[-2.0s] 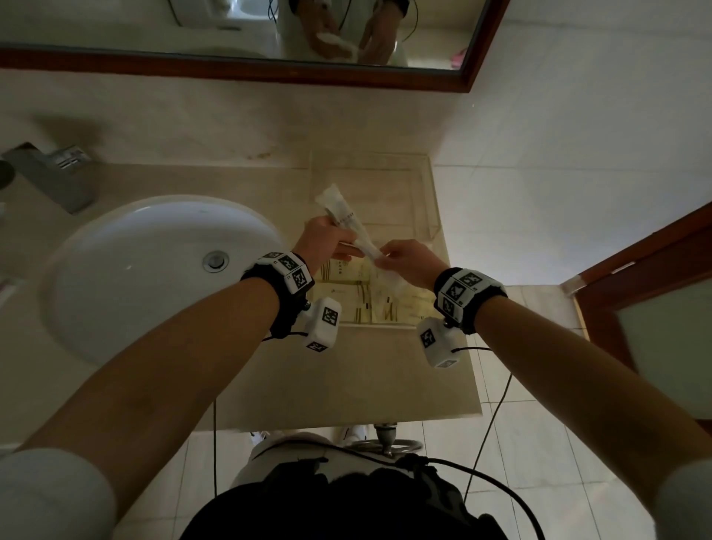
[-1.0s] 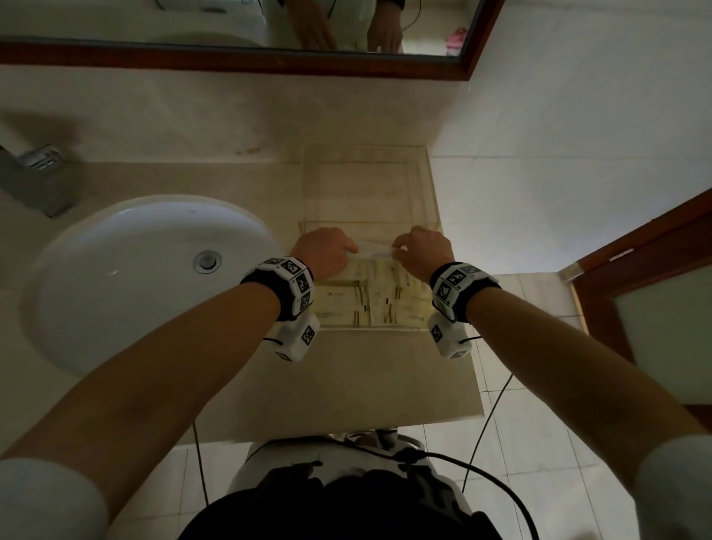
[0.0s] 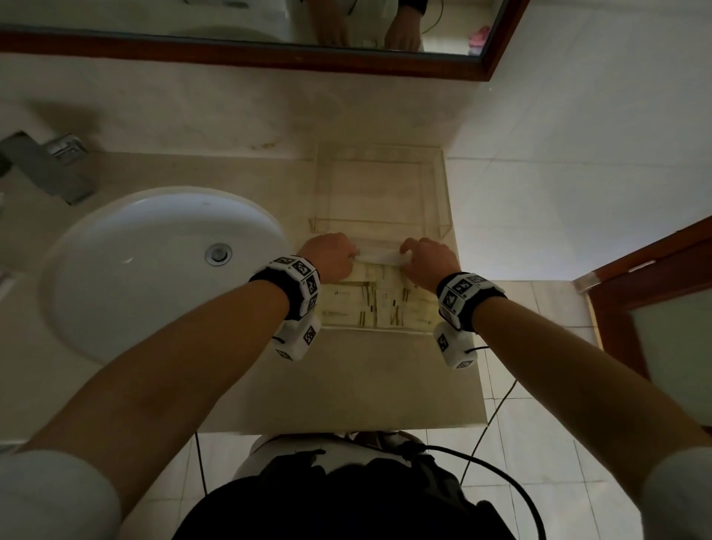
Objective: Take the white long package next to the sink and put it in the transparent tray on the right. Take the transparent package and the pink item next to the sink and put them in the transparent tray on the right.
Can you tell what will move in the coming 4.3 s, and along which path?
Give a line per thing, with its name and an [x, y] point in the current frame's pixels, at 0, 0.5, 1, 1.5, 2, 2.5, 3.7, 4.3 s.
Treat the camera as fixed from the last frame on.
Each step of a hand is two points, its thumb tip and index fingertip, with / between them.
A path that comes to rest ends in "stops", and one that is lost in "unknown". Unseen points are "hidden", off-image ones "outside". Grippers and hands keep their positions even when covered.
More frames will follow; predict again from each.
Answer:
small packet with pink item: hidden outside outside outside outside outside outside [24, 281]
left hand: [344, 259]/[353, 256] [351, 248]/[341, 218] [263, 241]/[245, 210] [103, 253]/[87, 230] outside outside outside outside
right hand: [406, 261]/[402, 250] [377, 264]/[384, 232] [296, 243]/[304, 204] [141, 253]/[160, 210] [31, 272]/[52, 230] outside outside/[4, 268] [10, 263]/[23, 258]

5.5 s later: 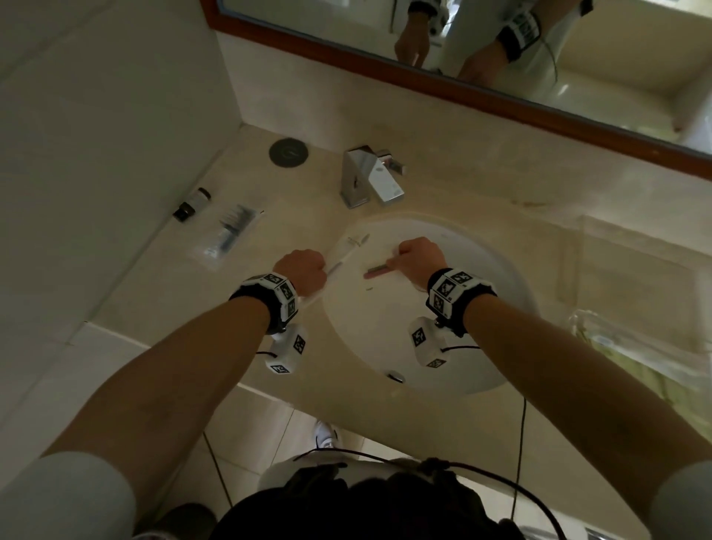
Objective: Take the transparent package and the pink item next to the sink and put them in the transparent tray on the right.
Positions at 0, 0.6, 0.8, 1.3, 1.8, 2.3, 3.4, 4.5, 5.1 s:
long white toothbrush package: [336, 265] [449, 283] [501, 290] [590, 324] [643, 342] [657, 354] [636, 358] [610, 346] [610, 346]
small packet with pink item: [379, 274] [501, 311] [551, 334] [641, 368] [683, 418] [672, 427] [672, 427] [672, 427] hidden
left hand: [320, 275]/[317, 274] [436, 300]/[438, 290] [489, 308]/[485, 301] [569, 343]/[568, 334] [616, 357]/[622, 355] [629, 361]/[633, 356] [616, 336]/[615, 338] [611, 337]/[604, 308] [510, 300]/[495, 273]
right hand: [387, 262]/[395, 267] [511, 298]/[523, 311] [560, 315]/[571, 331] [662, 366]/[665, 372] outside/[699, 401] [701, 419]/[694, 399] [674, 378]/[678, 380] [654, 355]/[656, 333] [541, 306]/[550, 279]

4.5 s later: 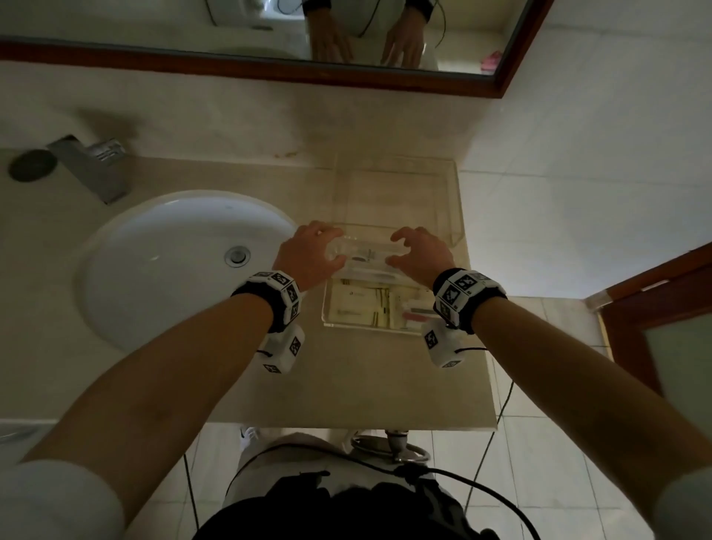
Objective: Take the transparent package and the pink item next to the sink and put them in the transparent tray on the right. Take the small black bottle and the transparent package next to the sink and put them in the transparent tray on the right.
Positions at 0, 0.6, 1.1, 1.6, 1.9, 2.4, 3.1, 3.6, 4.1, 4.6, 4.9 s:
transparent razor package: outside outside outside outside outside outside outside [13, 253] [25, 249] [16, 247] [15, 246]
left hand: [345, 253]/[341, 230] [230, 247]/[219, 226] [102, 243]/[93, 224] outside outside outside outside [3, 239]/outside [6, 233]/outside outside outside
right hand: [387, 258]/[393, 239] [260, 244]/[273, 217] [138, 241]/[154, 214] [18, 258]/[31, 232] outside/[7, 242] outside/[8, 230] [8, 248]/[23, 226] [7, 250]/[35, 239] [15, 244]/[27, 252] [9, 243]/[16, 249] [4, 243]/[17, 250]

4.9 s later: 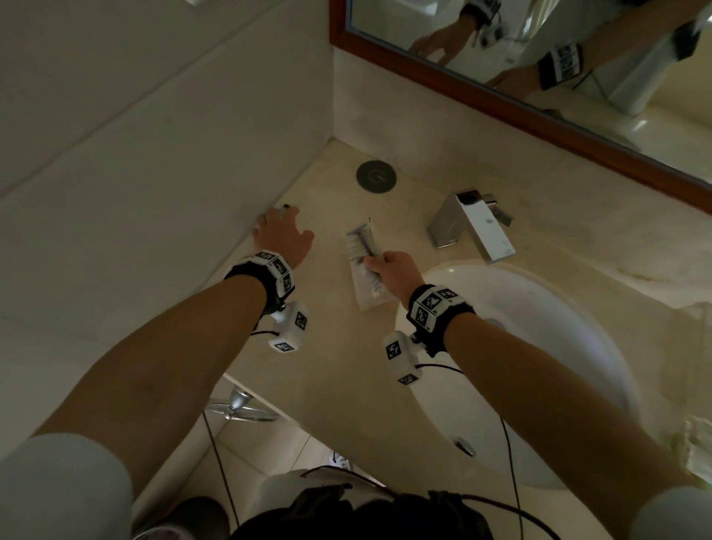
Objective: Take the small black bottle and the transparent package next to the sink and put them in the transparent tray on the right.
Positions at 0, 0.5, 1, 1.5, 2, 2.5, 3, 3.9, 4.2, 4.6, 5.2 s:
transparent razor package: [366, 265] [377, 266] [403, 277] [454, 310] [595, 373] outside outside outside outside stops
small black bottle: [280, 212] [300, 221] [330, 234] [400, 271] [503, 322] [632, 383] outside outside outside outside outside
left hand: [307, 232]/[294, 212] [300, 231]/[297, 214] [327, 243]/[318, 240] [395, 270]/[391, 264] [495, 320]/[492, 312] [620, 376]/[609, 373] outside/[705, 429] outside outside outside outside
right hand: [363, 260]/[369, 271] [374, 263]/[389, 274] [398, 273]/[411, 285] [447, 308]/[460, 321] [563, 361]/[576, 378] [710, 454]/[701, 457] outside outside outside outside outside

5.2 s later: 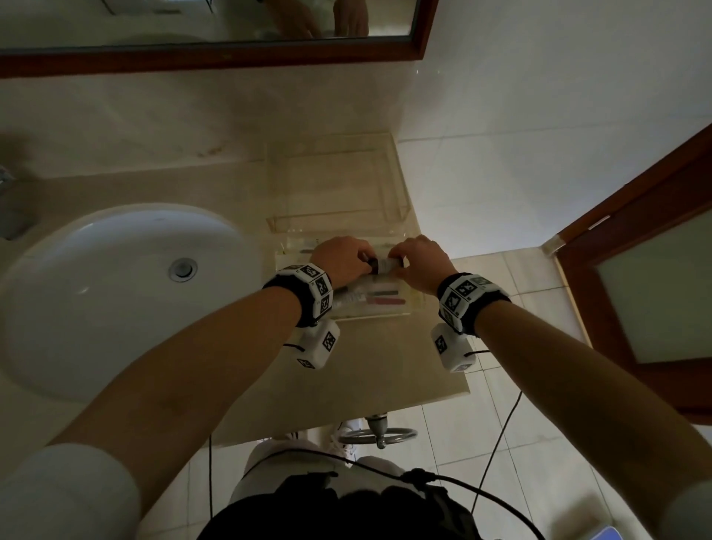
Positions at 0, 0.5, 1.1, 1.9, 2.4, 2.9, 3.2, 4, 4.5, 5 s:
transparent drawer tray: [344, 281] [344, 281] [344, 281] [344, 281] [344, 281] [344, 281] [344, 281] [344, 281] [338, 251] [337, 236]
left hand: [371, 266]/[375, 258] [381, 265]/[384, 262] [362, 269]/[372, 246] [343, 264]/[332, 232] [273, 264]/[269, 269] [277, 262]/[270, 272] [269, 251]/[264, 259] [275, 236]/[270, 249] [276, 246]/[269, 255] [276, 239]/[271, 249]
right hand: [395, 265]/[391, 256] [405, 262]/[399, 259] [387, 276]/[383, 242] [392, 254]/[399, 228] [410, 257]/[414, 260] [408, 251]/[410, 255] [407, 246]/[407, 250] [408, 234]/[407, 238] [403, 233]/[408, 239] [405, 219]/[407, 230]

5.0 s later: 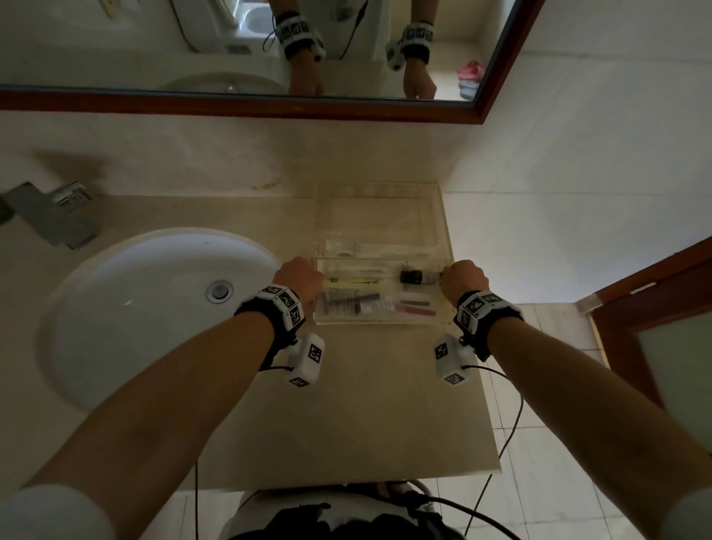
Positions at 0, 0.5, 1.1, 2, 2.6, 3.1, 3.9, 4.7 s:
transparent drawer tray: [378, 285] [379, 284] [377, 274] [380, 276] [379, 269] [379, 254] [379, 247] [378, 236]
left hand: [317, 280]/[311, 289] [321, 293]/[312, 309] [341, 280]/[312, 300] [341, 300]/[342, 279] [341, 297]/[347, 282] [323, 290]/[322, 289] [337, 283]/[341, 253] [338, 269]/[340, 238]
right hand: [447, 275]/[448, 286] [440, 279]/[448, 292] [446, 282]/[447, 291] [408, 296]/[420, 272] [420, 304]/[408, 282] [419, 292]/[414, 274] [423, 284]/[419, 250] [424, 269]/[420, 249]

